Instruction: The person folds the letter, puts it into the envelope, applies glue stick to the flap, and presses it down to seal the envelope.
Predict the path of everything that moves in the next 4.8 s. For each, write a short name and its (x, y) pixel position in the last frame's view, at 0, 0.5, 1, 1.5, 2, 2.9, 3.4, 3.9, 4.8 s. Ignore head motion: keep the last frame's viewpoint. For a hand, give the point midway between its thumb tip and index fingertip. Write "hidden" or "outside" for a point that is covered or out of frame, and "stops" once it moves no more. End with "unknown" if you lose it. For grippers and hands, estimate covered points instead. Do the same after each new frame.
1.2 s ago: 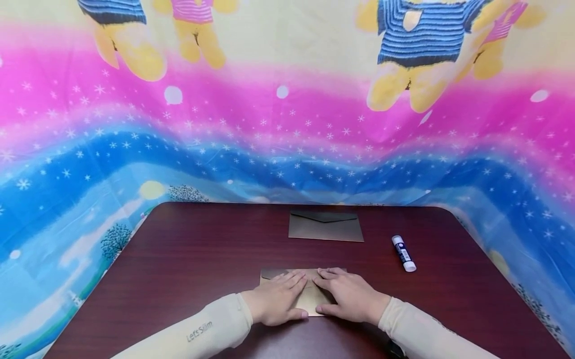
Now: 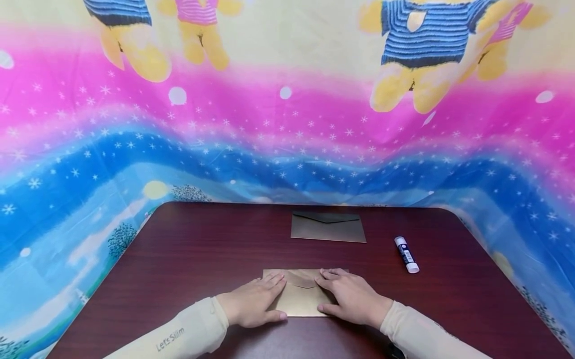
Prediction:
right hand: (320, 294) (319, 294) (294, 294) (290, 298) (293, 297) (304, 298) (312, 298) (330, 298) (346, 295)

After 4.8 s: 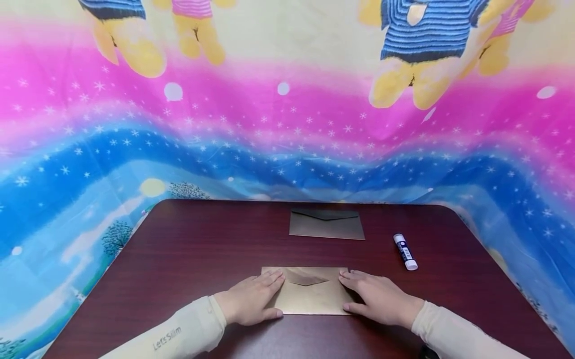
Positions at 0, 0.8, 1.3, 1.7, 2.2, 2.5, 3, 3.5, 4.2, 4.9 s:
gold-brown paper envelope: (305, 290) (305, 290) (293, 286) (274, 275) (256, 262) (246, 252) (244, 237) (251, 226) (254, 220) (254, 220)
left hand: (286, 298) (287, 312) (273, 314) (256, 300) (240, 284) (233, 272) (233, 255) (240, 240) (243, 232) (251, 227)
right hand: (344, 293) (343, 314) (328, 312) (310, 299) (290, 282) (278, 274) (272, 256) (276, 245) (277, 239) (292, 238)

